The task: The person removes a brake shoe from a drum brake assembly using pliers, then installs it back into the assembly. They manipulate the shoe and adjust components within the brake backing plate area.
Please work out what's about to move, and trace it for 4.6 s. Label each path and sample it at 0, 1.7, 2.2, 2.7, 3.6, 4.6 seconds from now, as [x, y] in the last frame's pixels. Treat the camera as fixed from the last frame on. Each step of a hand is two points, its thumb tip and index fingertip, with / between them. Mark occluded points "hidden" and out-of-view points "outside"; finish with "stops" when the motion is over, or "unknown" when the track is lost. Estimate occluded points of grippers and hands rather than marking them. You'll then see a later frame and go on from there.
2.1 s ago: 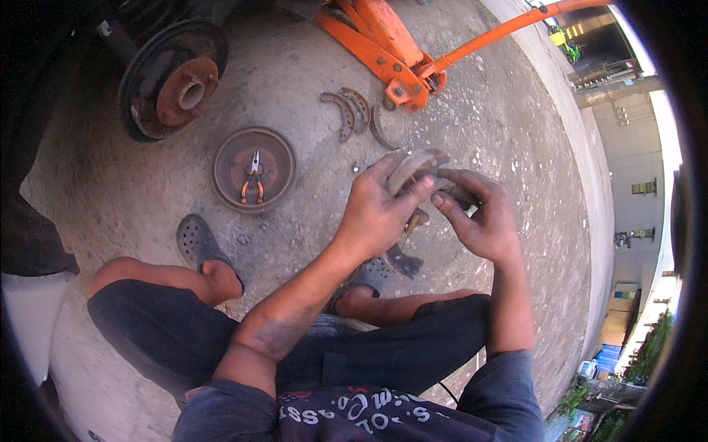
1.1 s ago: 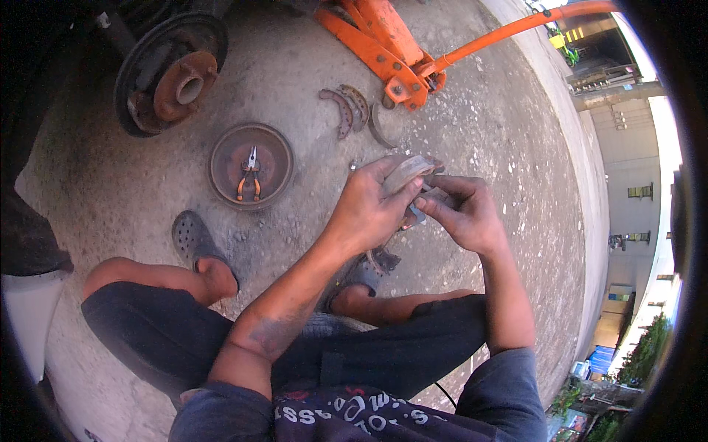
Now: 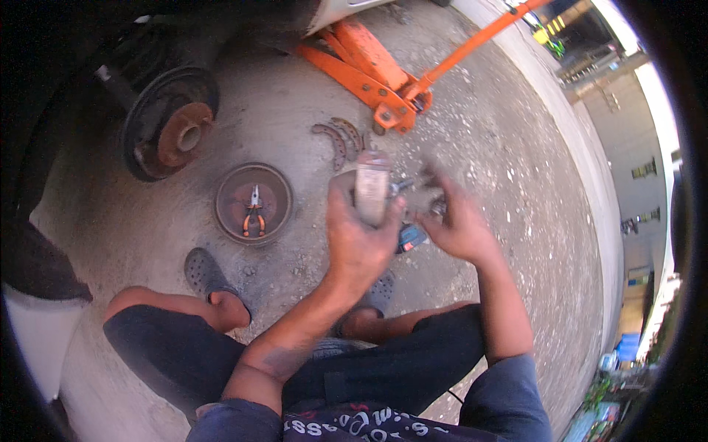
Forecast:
curved metal brake shoe: [373, 193] [450, 207] [385, 184] [344, 211] [360, 192] [364, 198]
metal brake adjuster strut: [403, 186] [408, 172] [403, 181] [397, 190] [407, 187] [407, 186]
left hand: [402, 203]/[379, 180] [382, 214]/[375, 186] [420, 230]/[394, 179] [347, 217]/[372, 185] [383, 213]/[379, 165] [391, 206]/[390, 166]
right hand: [413, 220]/[423, 165] [464, 178]/[436, 168] [398, 219]/[394, 177] [410, 212]/[407, 187] [397, 202]/[408, 181] [400, 205]/[412, 178]

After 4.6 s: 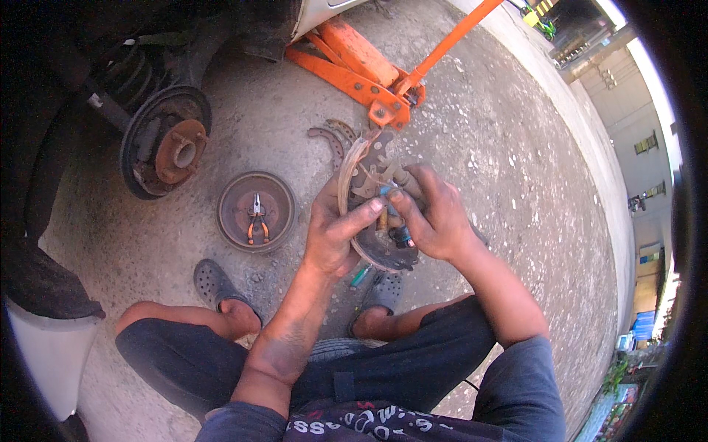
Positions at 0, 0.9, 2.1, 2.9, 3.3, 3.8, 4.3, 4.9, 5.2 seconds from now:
curved metal brake shoe: [354, 199] [313, 186] [379, 221] [387, 222] [338, 198] [352, 193] [365, 198] [362, 208] [364, 215]
metal brake adjuster strut: [398, 182] [414, 184] [417, 191] [395, 191] [402, 195] [395, 201] [401, 208] [408, 227] [405, 232]
left hand: [380, 205]/[378, 164] [326, 194]/[329, 165] [376, 194]/[370, 197] [386, 194]/[384, 195] [327, 159]/[332, 177] [350, 167]/[345, 179] [357, 172]/[353, 182] [358, 175]/[353, 201] [367, 180]/[362, 207]
right hand: [393, 202]/[404, 174] [425, 175]/[428, 195] [412, 200]/[410, 176] [410, 191]/[398, 186] [417, 191]/[404, 188] [409, 198]/[398, 190] [411, 207]/[399, 198] [407, 228]/[391, 216] [410, 240]/[401, 229]

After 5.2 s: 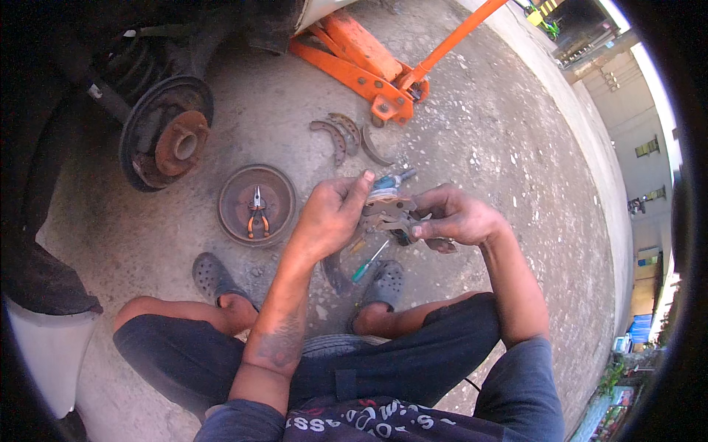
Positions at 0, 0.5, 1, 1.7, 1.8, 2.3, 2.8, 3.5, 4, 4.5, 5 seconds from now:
curved metal brake shoe: [368, 210] [372, 220] [373, 222] [362, 222] [366, 224] [356, 189] [421, 176] [439, 204] stops
metal brake adjuster strut: [409, 228] [409, 239] [405, 240] [400, 244] [400, 246] [399, 187] [373, 137] [380, 170] [383, 178] [379, 174] [382, 170]
left hand: [373, 174]/[366, 202] [373, 187]/[368, 211] [376, 189]/[367, 211] [369, 184]/[363, 213] [369, 185]/[365, 216] [353, 159]/[346, 183] [396, 199]/[390, 167] [347, 182]/[343, 173] [355, 195]/[346, 190] [356, 185]/[348, 176] [358, 188]/[350, 168]
right hand: [415, 236]/[405, 225] [412, 247]/[411, 245] [408, 244]/[401, 239] [407, 259]/[395, 248] [407, 257]/[395, 246] [414, 196]/[414, 166] [430, 155]/[410, 154] [438, 151]/[417, 166] [437, 155]/[423, 170] [429, 156]/[415, 170] [429, 159]/[426, 158]

